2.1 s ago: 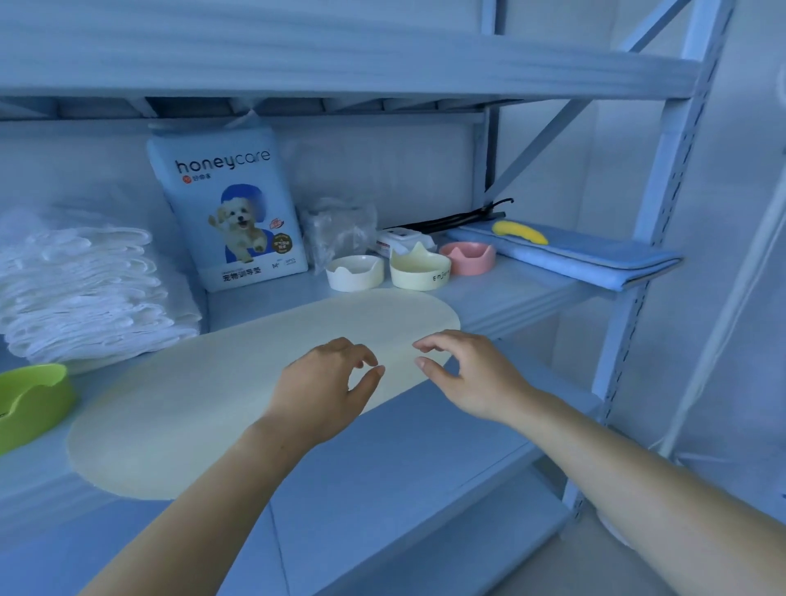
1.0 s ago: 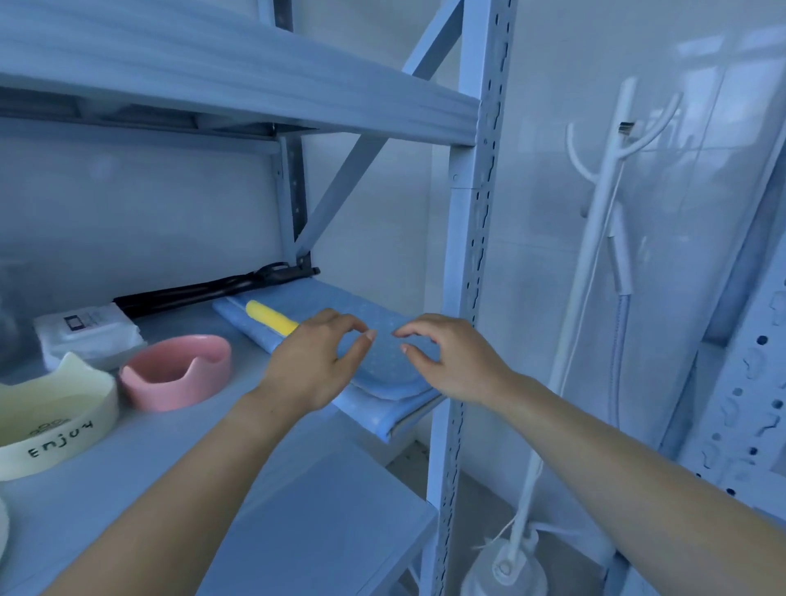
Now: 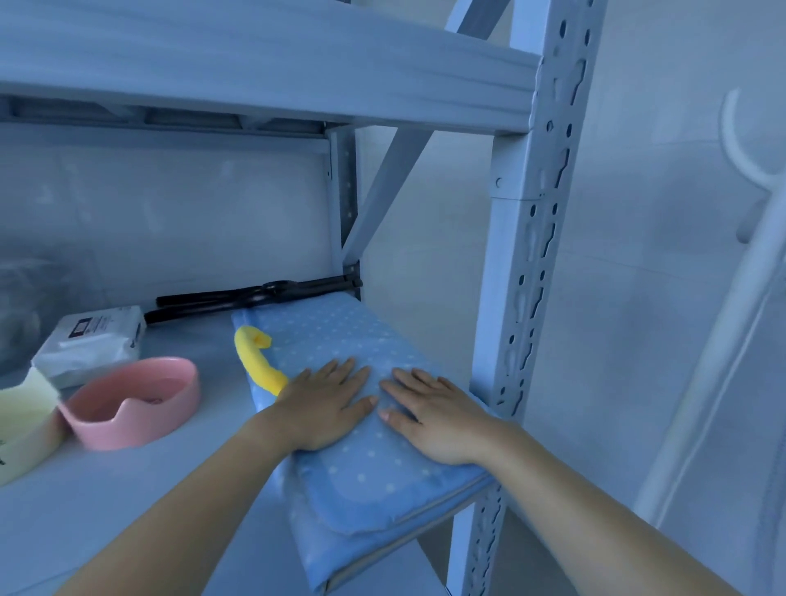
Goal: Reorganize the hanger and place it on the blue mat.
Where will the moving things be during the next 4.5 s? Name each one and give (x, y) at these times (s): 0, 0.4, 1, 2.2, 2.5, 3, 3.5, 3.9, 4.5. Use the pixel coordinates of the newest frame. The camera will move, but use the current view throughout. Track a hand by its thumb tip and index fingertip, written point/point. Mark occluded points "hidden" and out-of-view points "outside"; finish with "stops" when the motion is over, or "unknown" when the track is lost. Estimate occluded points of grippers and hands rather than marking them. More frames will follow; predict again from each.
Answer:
bunch of black hangers: (260, 296) (260, 296) (260, 296) (260, 296) (260, 296) (271, 298) (274, 300) (274, 300) (256, 275)
left hand: (373, 398)/(369, 361) (386, 399)/(381, 362) (378, 409)/(364, 377) (237, 302)/(247, 281) (231, 313)/(241, 282) (230, 319)/(250, 278) (235, 319)/(254, 280) (231, 312)/(251, 291) (230, 274)/(234, 266)
right hand: (381, 411)/(379, 376) (396, 409)/(391, 374) (403, 401)/(392, 374) (278, 296)/(284, 261) (269, 296)/(279, 298) (274, 294)/(286, 305) (294, 306)/(307, 281) (302, 313)/(313, 288) (302, 291)/(324, 253)

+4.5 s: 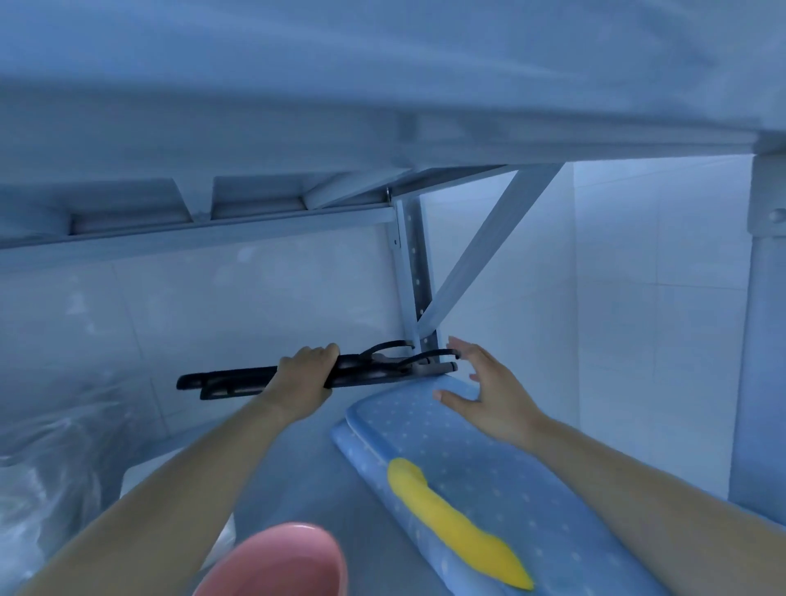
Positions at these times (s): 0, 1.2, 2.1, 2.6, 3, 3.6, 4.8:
bunch of black hangers: (344, 371) (372, 418) (374, 428) (413, 414) (431, 410) (423, 415) (470, 421)
left hand: (324, 378)/(329, 368) (344, 455)/(349, 416) (355, 463)/(346, 441) (413, 435)/(410, 402) (434, 433)/(421, 407) (403, 450)/(416, 422) (492, 462)/(459, 423)
right hand: (433, 391)/(446, 337) (469, 439)/(457, 403) (444, 432)/(425, 384) (497, 437)/(491, 437) (503, 429)/(502, 425) (488, 376)/(466, 359) (507, 432)/(511, 423)

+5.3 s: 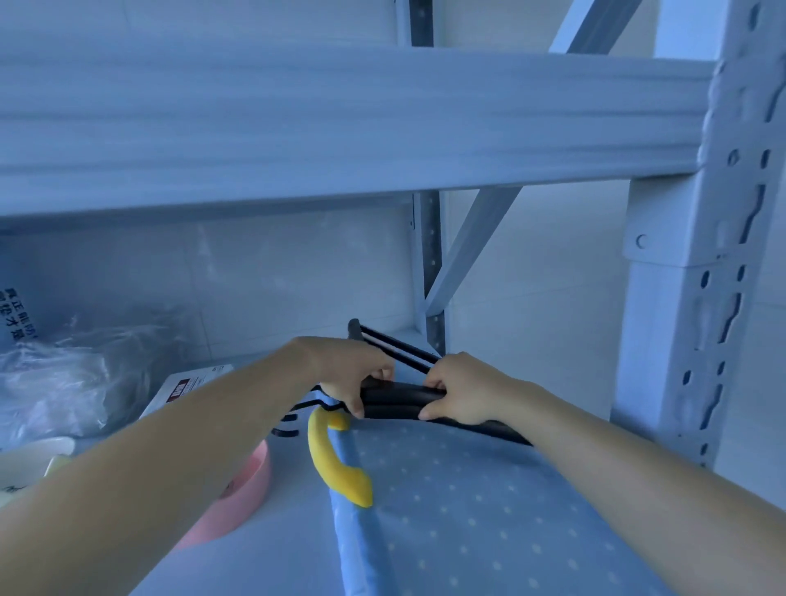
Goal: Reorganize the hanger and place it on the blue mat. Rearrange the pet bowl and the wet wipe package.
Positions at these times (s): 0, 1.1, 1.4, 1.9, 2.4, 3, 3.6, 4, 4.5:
bunch of black hangers: (403, 391) (425, 426) (437, 436) (474, 439) (476, 420) (484, 415) (487, 420) (500, 421) (513, 413)
left hand: (365, 417)/(385, 385) (397, 444)/(411, 424) (420, 469)/(434, 445) (479, 517)/(499, 453) outside/(421, 519) (328, 547)/(335, 462) (337, 530)/(325, 442) (316, 543)/(323, 449) outside/(177, 567)
right hand: (417, 413)/(445, 408) (473, 493)/(456, 436) (505, 513)/(484, 452) (565, 584)/(577, 537) outside/(491, 545) (536, 558)/(521, 512) (526, 538)/(492, 480) (518, 534)/(487, 472) outside/(250, 567)

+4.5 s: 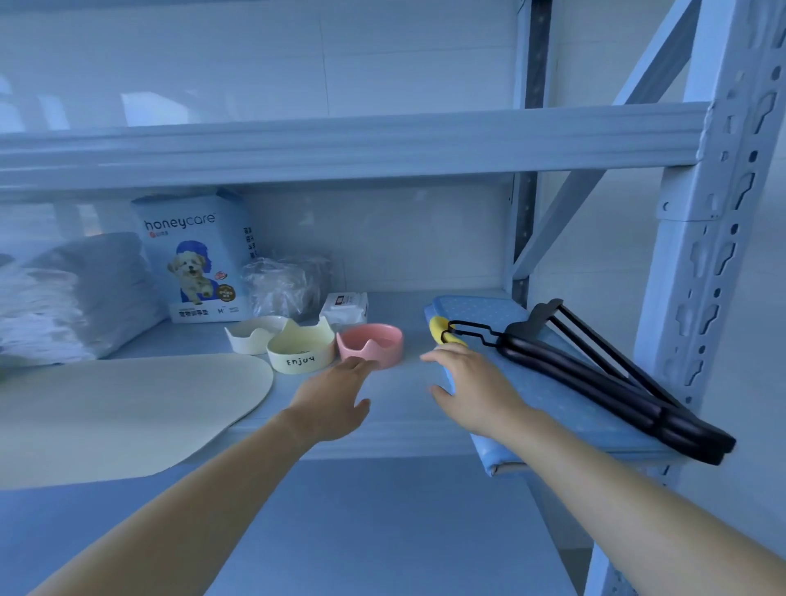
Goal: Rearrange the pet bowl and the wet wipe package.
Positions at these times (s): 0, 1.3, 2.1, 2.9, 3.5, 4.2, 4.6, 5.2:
small white wet wipe pack: (345, 308) (340, 308) (368, 307) (373, 300) (384, 292) stops
clear plastic bag of supplies: (285, 288) (285, 288) (285, 288) (285, 288) (285, 288) (296, 288) (288, 292) (315, 292)
left hand: (368, 394)/(378, 354) (316, 299)/(324, 299) (345, 307)/(349, 316) (327, 290)/(334, 283) (318, 282)/(327, 271) (280, 281)/(287, 263) (271, 287)/(279, 268) (306, 283)/(315, 268)
right hand: (429, 378)/(419, 348) (338, 314)/(339, 301) (372, 314)/(371, 311) (373, 313)/(364, 302) (384, 304)/(372, 292) (312, 286)/(310, 265) (291, 288)/(291, 266) (318, 283)/(319, 271)

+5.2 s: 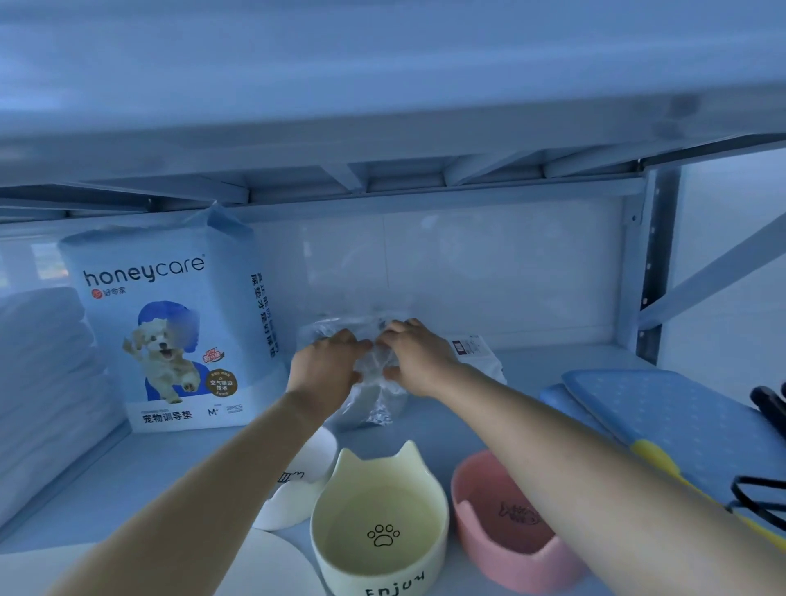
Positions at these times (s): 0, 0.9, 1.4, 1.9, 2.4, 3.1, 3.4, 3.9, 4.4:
clear plastic bag of supplies: (368, 372) (407, 365) (404, 362) (391, 362) stops
pale green cat-ear Enjoy bowl: (381, 526) (381, 526) (381, 526) (381, 526) (384, 528) (412, 498) (419, 481) (417, 470) (411, 466)
pink cat-ear pet bowl: (516, 526) (516, 526) (516, 526) (516, 526) (507, 516) (512, 475) stops
left hand: (362, 365)/(374, 337) (385, 365)/(398, 328) (389, 397)/(400, 353) (402, 521)/(407, 495) (406, 569)/(422, 548) (383, 520)/(411, 517) (424, 485)/(447, 475) (394, 482)/(418, 466) (463, 472)/(463, 450)
right hand: (382, 364)/(379, 342) (418, 359)/(412, 335) (425, 369)/(427, 314) (448, 524)/(453, 490) (535, 547)/(499, 541) (530, 487)/(523, 489) (499, 474)/(527, 494) (508, 462)/(537, 478) (501, 467)/(522, 481)

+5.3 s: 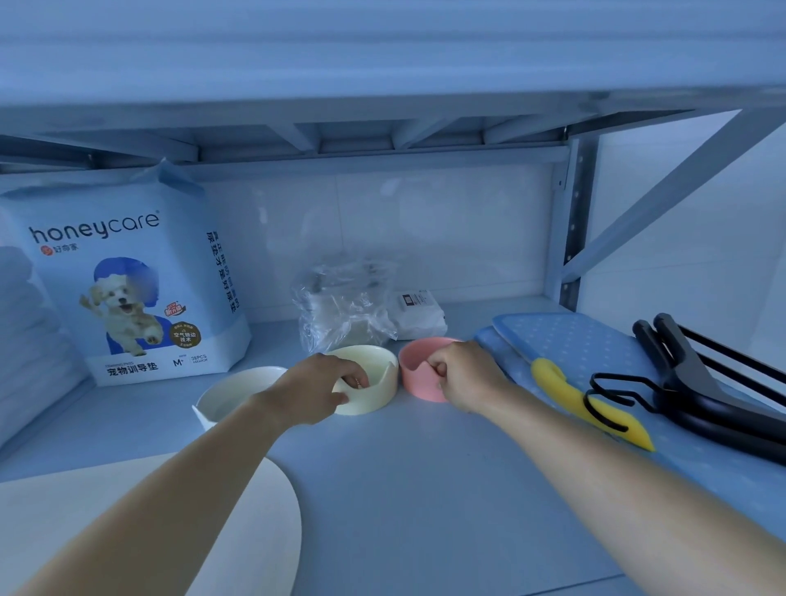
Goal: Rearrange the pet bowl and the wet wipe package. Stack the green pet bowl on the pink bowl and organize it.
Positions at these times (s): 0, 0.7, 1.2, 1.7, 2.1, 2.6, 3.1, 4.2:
pink cat-ear pet bowl: (432, 369) (429, 370) (419, 382) stops
white cat-ear pet bowl: (236, 397) (236, 397) (236, 397) (237, 410) (253, 378) (352, 339) (355, 341) (359, 348)
left hand: (341, 398)/(363, 387) (354, 396)/(367, 381) (288, 407)/(298, 367) (214, 426)/(232, 404) (222, 396)/(238, 384) (312, 349)/(338, 342) (315, 357)/(344, 348) (273, 413)/(276, 363)
right hand: (457, 374)/(447, 379) (441, 380)/(436, 375) (341, 392)/(338, 358) (262, 424)/(255, 402) (276, 388)/(273, 382) (375, 347)/(372, 339) (379, 351)/(371, 341) (305, 396)/(296, 376)

